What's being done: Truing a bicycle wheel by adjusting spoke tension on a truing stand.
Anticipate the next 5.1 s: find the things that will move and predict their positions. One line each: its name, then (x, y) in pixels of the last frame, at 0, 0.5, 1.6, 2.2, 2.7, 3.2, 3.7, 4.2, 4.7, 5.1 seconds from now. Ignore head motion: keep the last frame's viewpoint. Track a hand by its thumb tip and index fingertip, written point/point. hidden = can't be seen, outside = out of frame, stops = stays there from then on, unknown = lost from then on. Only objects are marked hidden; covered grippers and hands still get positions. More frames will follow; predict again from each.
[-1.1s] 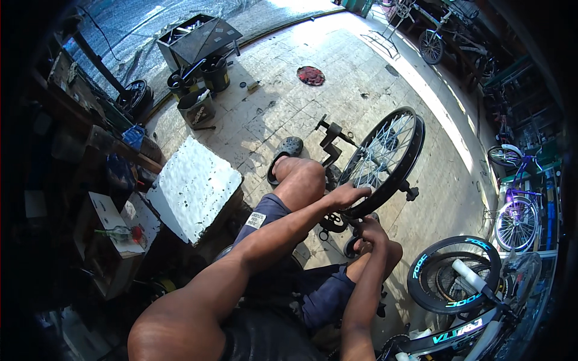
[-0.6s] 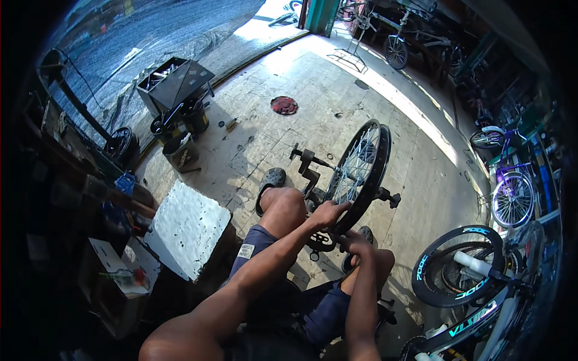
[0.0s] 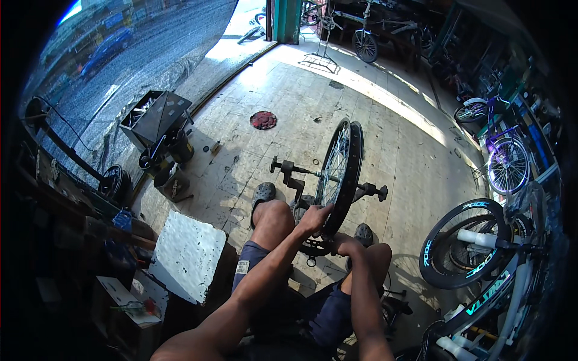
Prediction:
left hand: (331, 210)/(329, 216) (328, 211)/(328, 213) (338, 220)/(335, 193) (337, 218)/(332, 193) (336, 219)/(331, 194) (336, 219)/(329, 194) (338, 216)/(328, 196) (337, 215)/(330, 200) (328, 216)/(322, 198) (320, 225)/(322, 228)
right hand: (326, 244)/(329, 246) (333, 238)/(332, 239) (328, 236)/(332, 239) (329, 237)/(332, 240) (329, 236)/(331, 238) (331, 232)/(332, 235) (332, 229)/(333, 233) (332, 222)/(332, 227) (359, 215)/(361, 204) (344, 217)/(347, 198)

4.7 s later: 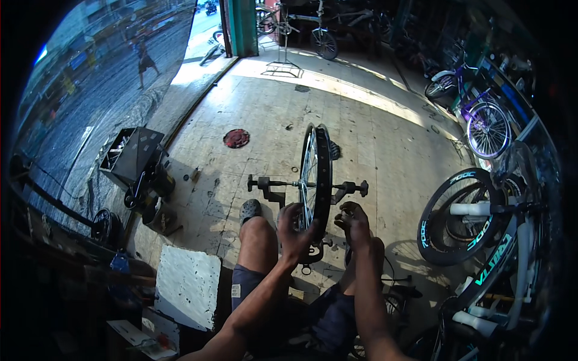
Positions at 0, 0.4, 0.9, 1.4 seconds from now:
left hand: (312, 224)/(302, 207) (303, 234)/(306, 237) (313, 178)/(316, 191) (307, 180)/(309, 194)
right hand: (343, 216)/(343, 205) (326, 223)/(325, 203) (352, 184)/(353, 194) (360, 187)/(359, 183)

